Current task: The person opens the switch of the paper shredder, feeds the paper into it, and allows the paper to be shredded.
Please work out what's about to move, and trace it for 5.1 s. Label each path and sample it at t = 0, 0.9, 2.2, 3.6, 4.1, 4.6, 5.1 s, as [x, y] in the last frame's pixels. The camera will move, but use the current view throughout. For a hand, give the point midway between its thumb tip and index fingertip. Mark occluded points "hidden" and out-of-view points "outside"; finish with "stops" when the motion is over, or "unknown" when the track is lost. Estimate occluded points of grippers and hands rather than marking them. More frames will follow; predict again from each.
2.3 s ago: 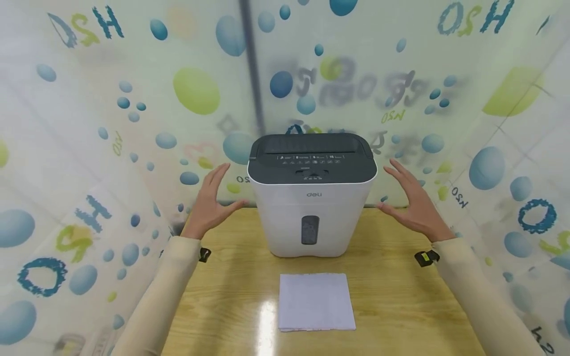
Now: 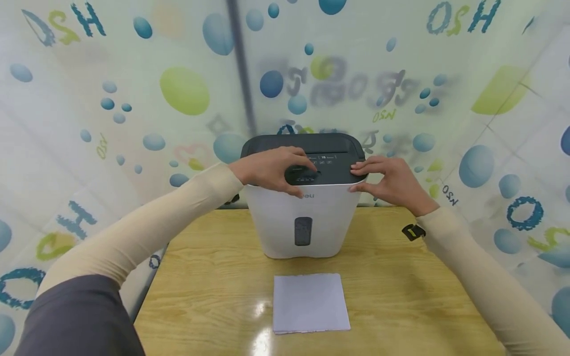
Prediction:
left hand: [305, 184] [302, 187] [298, 187] [302, 171] [261, 152] [227, 169] [225, 205]
right hand: [348, 182] [349, 183] [350, 183] [348, 180] [362, 169] [376, 180] [375, 204]

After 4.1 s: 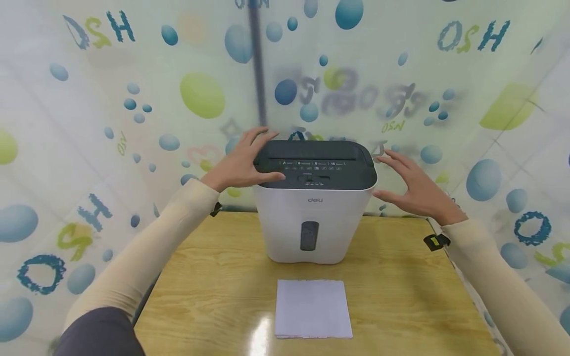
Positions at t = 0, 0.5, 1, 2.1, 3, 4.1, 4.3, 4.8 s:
left hand: [276, 156] [241, 170] [237, 205] [262, 260] [289, 302] [291, 304] [288, 300] [278, 292]
right hand: [371, 176] [384, 187] [383, 211] [349, 268] [326, 301] [328, 294] [332, 292] [334, 293]

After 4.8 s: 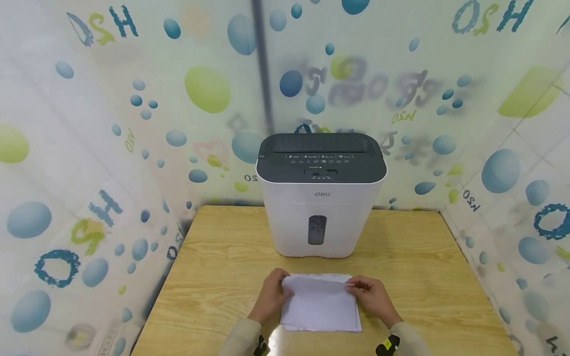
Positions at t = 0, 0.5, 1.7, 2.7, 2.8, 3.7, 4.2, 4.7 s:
blank white paper sheet: [319, 301] [321, 301] [321, 277] [320, 250] [320, 246] [322, 214] [324, 188] [327, 148]
left hand: [286, 286] [285, 284] [285, 263] [280, 235] [280, 232] [280, 196] [278, 167] [278, 129]
right hand: [342, 287] [345, 284] [347, 262] [349, 236] [350, 232] [361, 202] [369, 171] [374, 132]

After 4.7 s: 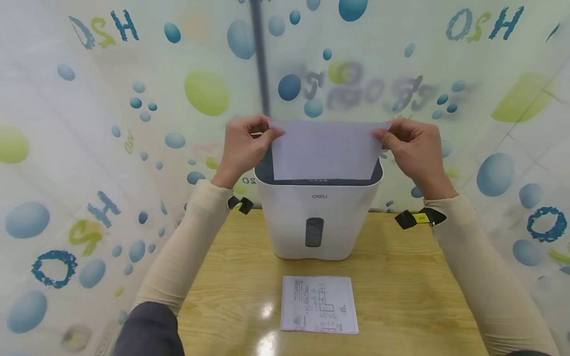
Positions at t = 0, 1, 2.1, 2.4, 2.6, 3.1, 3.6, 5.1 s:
blank white paper sheet: [324, 150] [319, 126] [319, 138] [319, 142] [319, 146] [318, 152] hidden hidden
left hand: [276, 131] [272, 111] [281, 130] [281, 139] [282, 144] [291, 135] [277, 117] [247, 193]
right hand: [370, 135] [354, 112] [350, 128] [349, 137] [348, 141] [334, 133] [343, 124] [378, 203]

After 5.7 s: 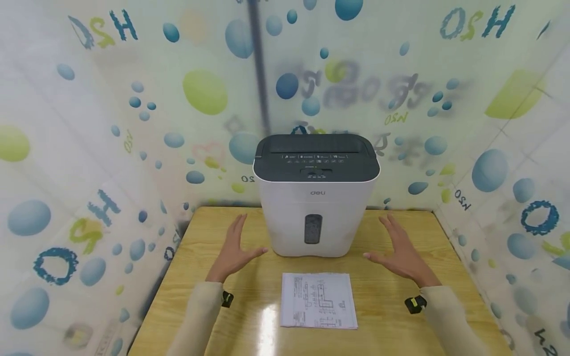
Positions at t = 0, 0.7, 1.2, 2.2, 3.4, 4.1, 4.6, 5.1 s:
paper sheet with printed diagram: [318, 300] [318, 300] [318, 300] [316, 299] [316, 291] [316, 287] [316, 289] [314, 276]
left hand: [251, 231] [268, 267] [286, 287] [295, 311] [293, 300] [289, 289] [285, 277] [284, 263]
right hand: [369, 235] [345, 272] [331, 290] [324, 303] [331, 302] [336, 287] [337, 279] [337, 263]

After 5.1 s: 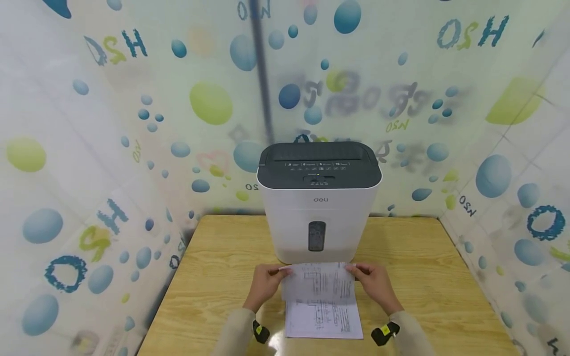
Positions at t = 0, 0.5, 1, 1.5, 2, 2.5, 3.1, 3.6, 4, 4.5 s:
paper sheet with printed diagram: [318, 283] [318, 270] [317, 248] [318, 227] [320, 205] [322, 178] [321, 144] [317, 131] [318, 131] [318, 136]
left hand: [288, 270] [285, 254] [284, 236] [283, 214] [282, 193] [281, 163] [281, 128] [279, 118] [283, 117] [283, 127]
right hand: [342, 270] [341, 253] [344, 235] [349, 213] [355, 190] [360, 160] [358, 124] [350, 113] [349, 115] [349, 120]

